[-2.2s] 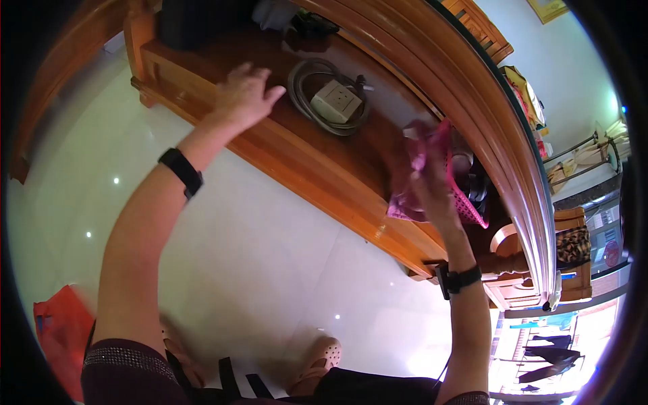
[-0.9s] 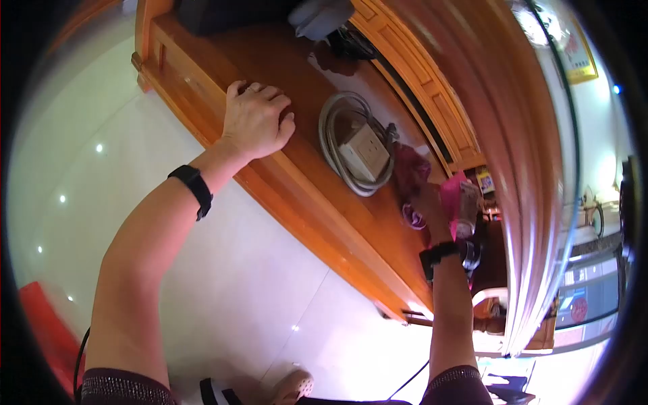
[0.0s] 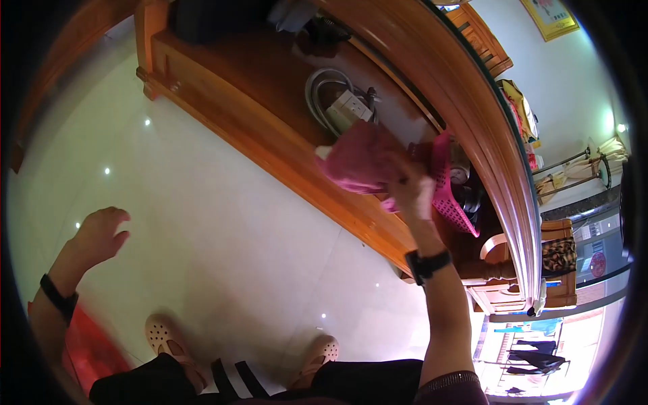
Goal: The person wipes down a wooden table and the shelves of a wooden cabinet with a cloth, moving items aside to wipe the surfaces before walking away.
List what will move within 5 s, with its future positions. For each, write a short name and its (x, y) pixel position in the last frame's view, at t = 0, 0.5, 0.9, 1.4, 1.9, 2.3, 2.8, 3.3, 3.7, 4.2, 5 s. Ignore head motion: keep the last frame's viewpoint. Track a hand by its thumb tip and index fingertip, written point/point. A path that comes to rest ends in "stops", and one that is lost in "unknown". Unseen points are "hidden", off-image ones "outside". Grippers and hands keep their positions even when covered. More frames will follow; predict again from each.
pink cloth: (362, 160) (417, 141) (395, 154) (368, 153) (200, 59) (215, 81) (180, 69) (236, 145) (357, 226) (289, 187) (450, 271)
left hand: (123, 233)/(124, 219) (118, 319)/(113, 301) (122, 298)/(118, 281) (128, 269)/(124, 253) (120, 246)/(118, 237) (129, 242)/(126, 233) (125, 246)/(124, 237) (127, 253)/(127, 240) (132, 266)/(132, 251) (130, 280)/(133, 261) (163, 225)/(179, 204)
right hand: (394, 170)/(389, 153) (415, 144)/(417, 130) (407, 175)/(404, 157) (407, 168)/(410, 134) (202, 81)/(218, 39) (257, 106)/(272, 90) (167, 95)/(161, 90) (248, 163)/(250, 164) (337, 235)/(338, 229) (292, 204)/(292, 198) (473, 264)/(474, 259)

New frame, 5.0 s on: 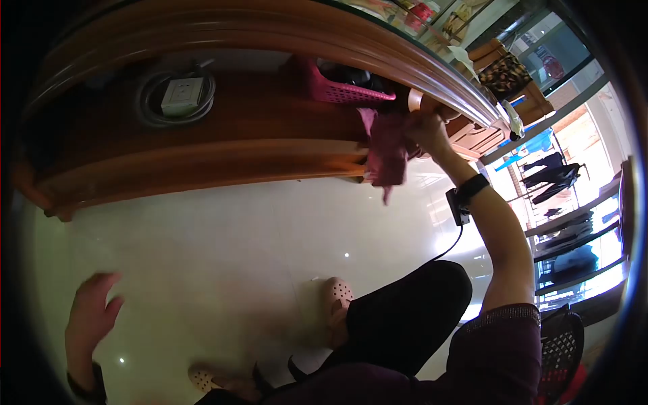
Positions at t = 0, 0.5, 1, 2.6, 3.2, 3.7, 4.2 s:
pink cloth: (386, 148) (279, 145) (365, 165) (168, 186) (72, 201) (111, 201) (161, 202)
left hand: (117, 300)/(114, 277) (264, 171)/(264, 158) (237, 201)/(258, 163) (153, 177)/(145, 184) (60, 201)/(54, 210) unknown
right hand: (404, 126)/(402, 121) (294, 146)/(289, 111) (385, 163)/(382, 155) outside outside unknown

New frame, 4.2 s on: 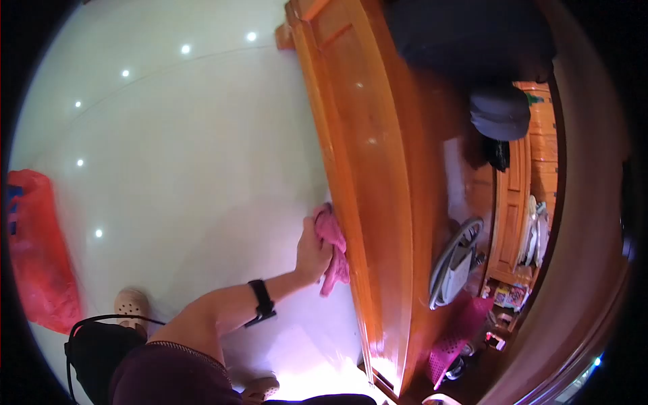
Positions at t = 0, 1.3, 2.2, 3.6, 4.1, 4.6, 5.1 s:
pink cloth: (332, 246) (357, 403) outside hidden hidden hidden outside
left hand: (327, 235)/(324, 214) outside/(397, 391) unknown

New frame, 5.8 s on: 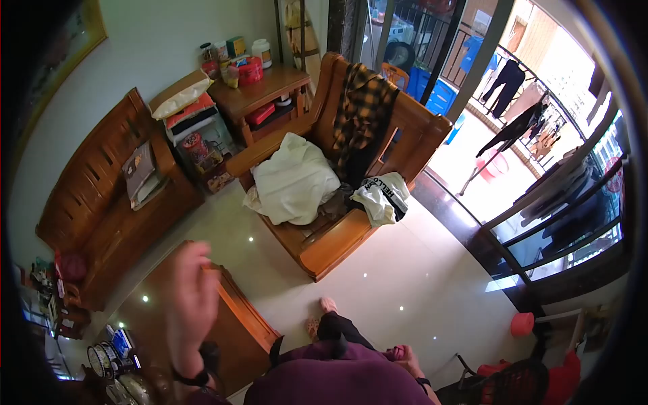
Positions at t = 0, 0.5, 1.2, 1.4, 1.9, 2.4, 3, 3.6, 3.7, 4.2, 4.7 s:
pink cloth: (396, 354) (366, 272) (288, 214) (267, 182) (189, 157) hidden hidden (75, 256) (76, 259) (60, 289) hidden
left hand: (213, 295)/(200, 269) (205, 312)/(192, 301) (144, 262)/(137, 257) (142, 238)/(136, 236) (129, 240)/(124, 248) (99, 270)/(98, 280) (67, 274)/(66, 281) (70, 324)/(73, 333) (67, 336)/(68, 344) (52, 340)/(52, 344) unknown
right hand: (391, 360)/(400, 345) (364, 270)/(362, 254) (290, 212)/(290, 197) (268, 181)/(269, 170) (189, 154)/(184, 151) (163, 187)/(162, 186) (126, 211)/(127, 209) (74, 256)/(73, 258) (75, 260)/(76, 262) (59, 288)/(58, 288) unknown

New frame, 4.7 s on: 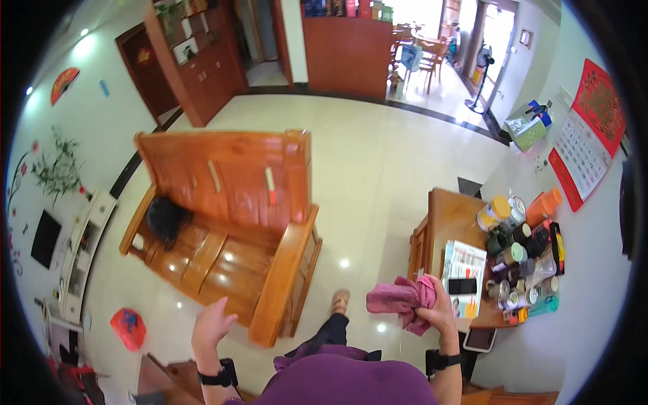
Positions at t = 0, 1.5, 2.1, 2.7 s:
pink cloth: (405, 301) hidden (463, 108) hidden
left hand: (235, 314)/(224, 295) (402, 69)/(400, 66) (415, 58)/(413, 55) (438, 48)/(438, 46)
right hand: (419, 308)/(427, 276) (449, 151)/(453, 152) (462, 108)/(467, 108) (457, 99)/(461, 105)

